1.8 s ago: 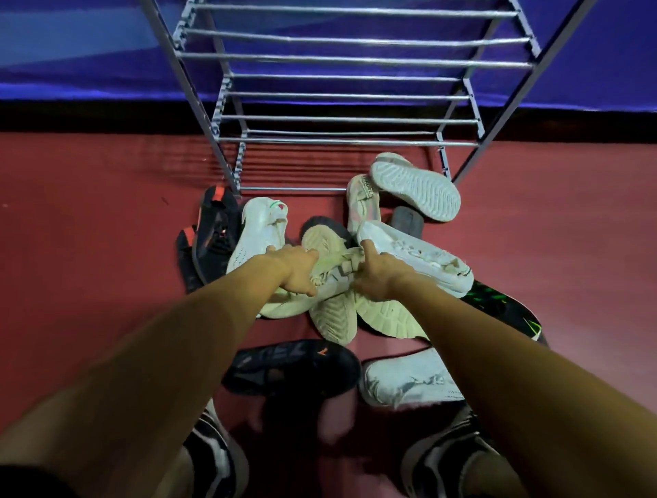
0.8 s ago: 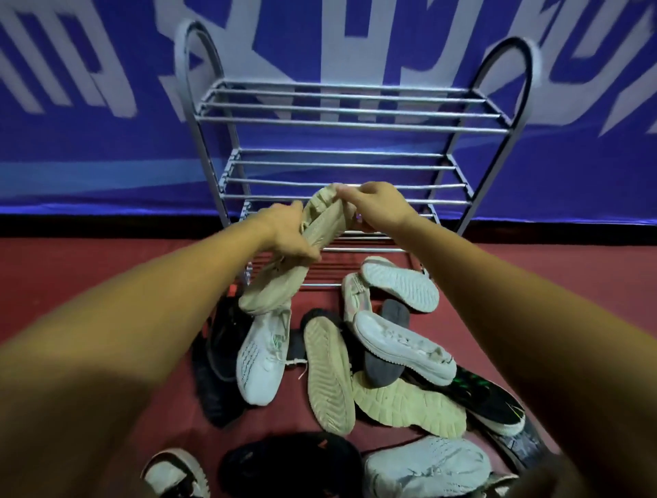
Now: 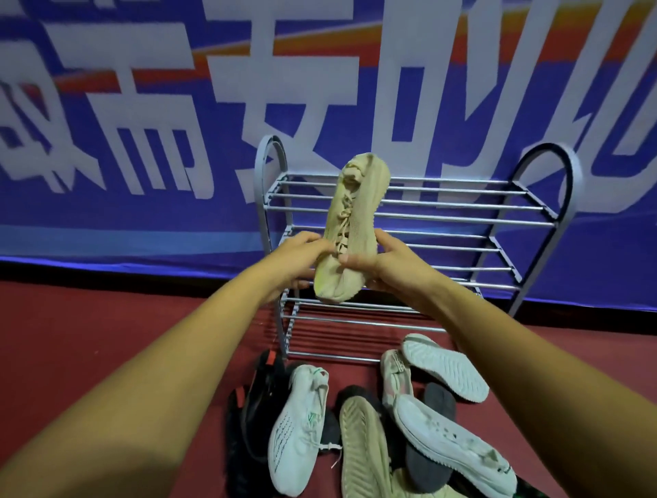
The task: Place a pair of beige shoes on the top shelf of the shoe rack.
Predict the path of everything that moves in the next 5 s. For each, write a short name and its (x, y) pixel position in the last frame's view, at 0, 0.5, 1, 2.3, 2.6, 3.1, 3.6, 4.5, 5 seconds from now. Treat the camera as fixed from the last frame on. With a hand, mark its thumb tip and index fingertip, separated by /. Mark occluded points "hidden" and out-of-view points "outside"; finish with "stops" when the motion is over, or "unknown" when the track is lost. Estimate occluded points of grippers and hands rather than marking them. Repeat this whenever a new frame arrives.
beige sneaker: (351, 226) (323, 205) (302, 194) (293, 184) stops
beige sneaker: (363, 452) (363, 452) (363, 452) (363, 452) (363, 452) (368, 456) (367, 457) (384, 384) (371, 281)
left hand: (336, 247)/(334, 245) (300, 235)/(301, 216) (282, 217)/(276, 204) (336, 295)/(329, 290) (362, 368)/(357, 359) (352, 421)/(349, 411) (348, 420)/(343, 405) (361, 336)/(348, 317) (359, 288)/(355, 272)
right hand: (340, 260)/(343, 241) (328, 230)/(341, 222) (295, 225)/(318, 208) (352, 303)/(354, 294) (372, 369)/(374, 365) (369, 431)/(377, 419) (361, 425)/(376, 412) (369, 346)/(385, 325) (363, 253)/(372, 222)

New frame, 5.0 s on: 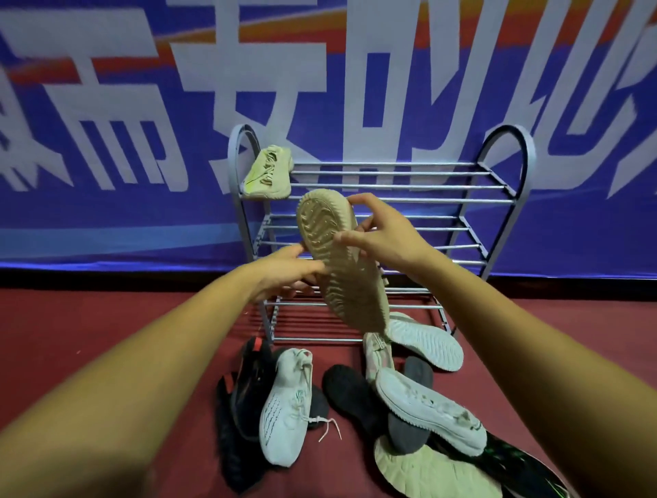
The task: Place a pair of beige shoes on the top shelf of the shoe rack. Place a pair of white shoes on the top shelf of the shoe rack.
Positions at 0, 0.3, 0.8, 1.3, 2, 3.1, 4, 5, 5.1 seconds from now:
beige sneaker: (343, 261) (327, 222) (321, 205) (323, 194) (312, 183) stops
white sneaker: (430, 411) (430, 411) (430, 411) (430, 411) (430, 411) (430, 411) (430, 411) (427, 398) (425, 397)
left hand: (334, 269)/(331, 254) (323, 244)/(317, 216) (294, 214)/(299, 183) (294, 226)/(309, 209) (300, 204)/(298, 186) (309, 225)/(287, 197) (372, 370)/(373, 352) (388, 385)/(399, 374) (389, 384)/(400, 373)
right hand: (336, 235)/(344, 206) (337, 216)/(340, 204) (352, 191)/(333, 203) (338, 194)/(331, 194) (318, 219)/(324, 198) (328, 221)/(331, 217) (411, 381)/(415, 382) (421, 404)/(418, 401) (423, 403)/(421, 402)

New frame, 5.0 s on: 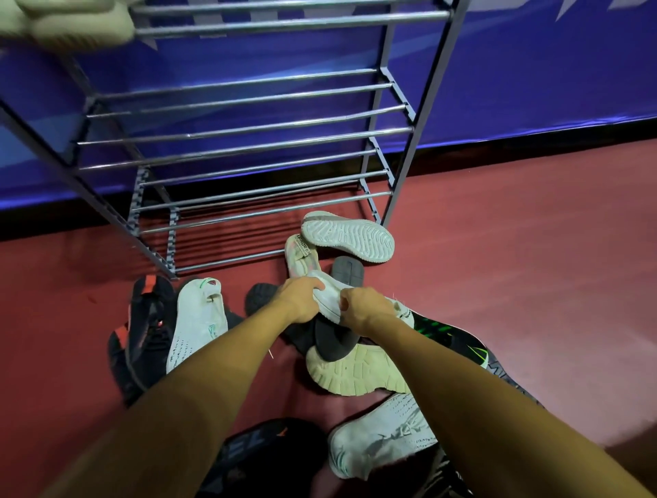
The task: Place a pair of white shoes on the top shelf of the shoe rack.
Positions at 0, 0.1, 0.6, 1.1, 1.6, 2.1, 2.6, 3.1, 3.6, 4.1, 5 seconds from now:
white sneaker: (354, 304) (351, 304) (339, 295) (266, 184) (195, 87) (161, 20) (185, 12) outside outside (181, 2) (181, 2)
left hand: (310, 300)/(323, 284) (310, 300)/(323, 283) (289, 259)/(308, 231) (269, 203)/(229, 130) (213, 138)/(182, 80) (158, 60)/outside (159, 29)/outside (162, 6)/(151, 7) (168, 12)/outside (175, 74)/(138, 27) (294, 225)/(290, 211)
right hand: (347, 311)/(345, 308) (350, 311)/(347, 309) (346, 279)/(339, 277) (256, 129)/(253, 128) (186, 35)/(157, 33) (238, 126)/(215, 81) (204, 132)/(222, 54) (172, 63)/(205, 3) (168, 39)/outside (222, 78)/(223, 35) (339, 231)/(342, 219)

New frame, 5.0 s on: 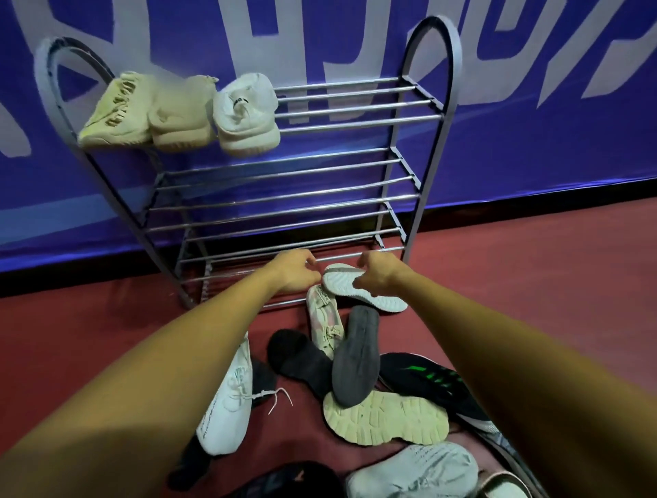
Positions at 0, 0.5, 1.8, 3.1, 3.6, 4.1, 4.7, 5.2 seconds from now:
white sneaker: (364, 289) (363, 278) (367, 283) (309, 206) (304, 195) (322, 178) (311, 147) (317, 132)
left hand: (320, 275)/(316, 264) (333, 287)/(329, 279) (340, 277)/(342, 258) (304, 237)/(295, 198) (316, 219)/(302, 193) (301, 196)/(301, 218) (298, 169)/(303, 166) (308, 157)/(310, 170)
right hand: (358, 281)/(361, 271) (350, 288)/(356, 276) (350, 285)/(365, 266) (319, 161)/(323, 165) (306, 168)/(312, 175) (347, 131)/(351, 152) (332, 163)/(324, 164) (351, 150)/(348, 153)

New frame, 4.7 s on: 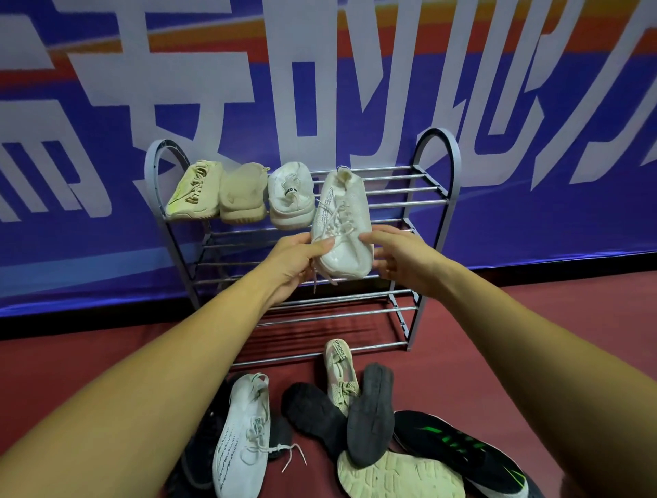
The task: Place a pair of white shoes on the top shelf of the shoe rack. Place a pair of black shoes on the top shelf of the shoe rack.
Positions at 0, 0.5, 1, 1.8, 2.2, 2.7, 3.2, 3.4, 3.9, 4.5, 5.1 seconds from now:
white sneaker: (342, 224) (347, 212) (345, 204) (344, 195) (340, 190) stops
black sneaker with orange marks and gray sole: (371, 414) (371, 414) (371, 414) (371, 414) (371, 414) (371, 414) (371, 414) (371, 414) (372, 409) (370, 397) (365, 328)
left hand: (333, 242)/(336, 239) (342, 234)/(342, 243) (341, 231)/(338, 237) (339, 222)/(336, 224) (337, 224)/(340, 220) (336, 254)/(332, 233) (355, 331)/(356, 325) (352, 359)/(353, 355) (359, 420)/(360, 402) (358, 402)/(359, 391) (364, 275)/(356, 300)
right hand: (360, 239)/(353, 238) (375, 228)/(372, 230) (373, 229)/(366, 222) (368, 227)/(370, 208) (359, 222)/(362, 208) (353, 235)/(360, 229) (371, 330)/(376, 331) (373, 365)/(384, 371) (385, 431)/(396, 416) (369, 402)/(379, 394) (369, 292)/(380, 317)

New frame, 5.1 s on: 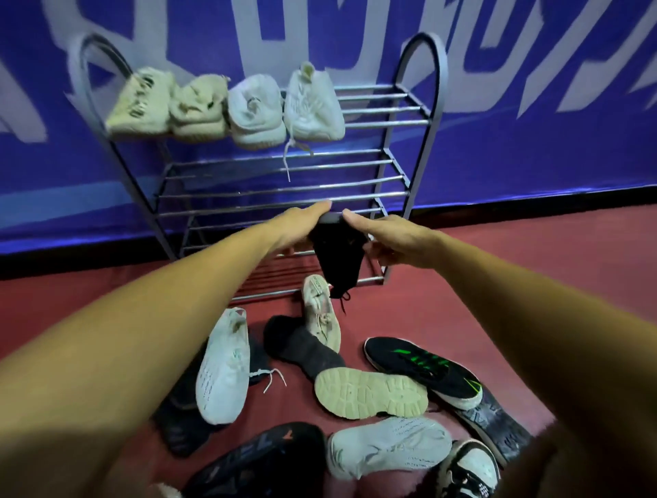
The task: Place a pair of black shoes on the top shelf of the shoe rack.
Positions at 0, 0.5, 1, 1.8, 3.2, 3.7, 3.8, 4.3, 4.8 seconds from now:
black sneaker with orange marks and gray sole: (338, 254) (345, 194) (347, 125) (362, 103) (367, 95) (370, 89) (371, 93) (361, 99) (363, 106)
left hand: (336, 197)/(329, 227) (327, 225)/(324, 226) (334, 151)/(332, 166) (364, 123)/(352, 103) (314, 121)/(304, 129) (333, 129)/(326, 119) (332, 127)/(323, 117) (323, 115)/(319, 125) (317, 177)/(312, 180)
right hand: (341, 214)/(353, 243) (371, 137)/(363, 165) (382, 165)/(365, 158) (364, 152)/(383, 133) (372, 112)/(386, 123) (381, 118)/(396, 127) (379, 119)/(395, 127) (375, 117)/(389, 113) (358, 176)/(371, 164)

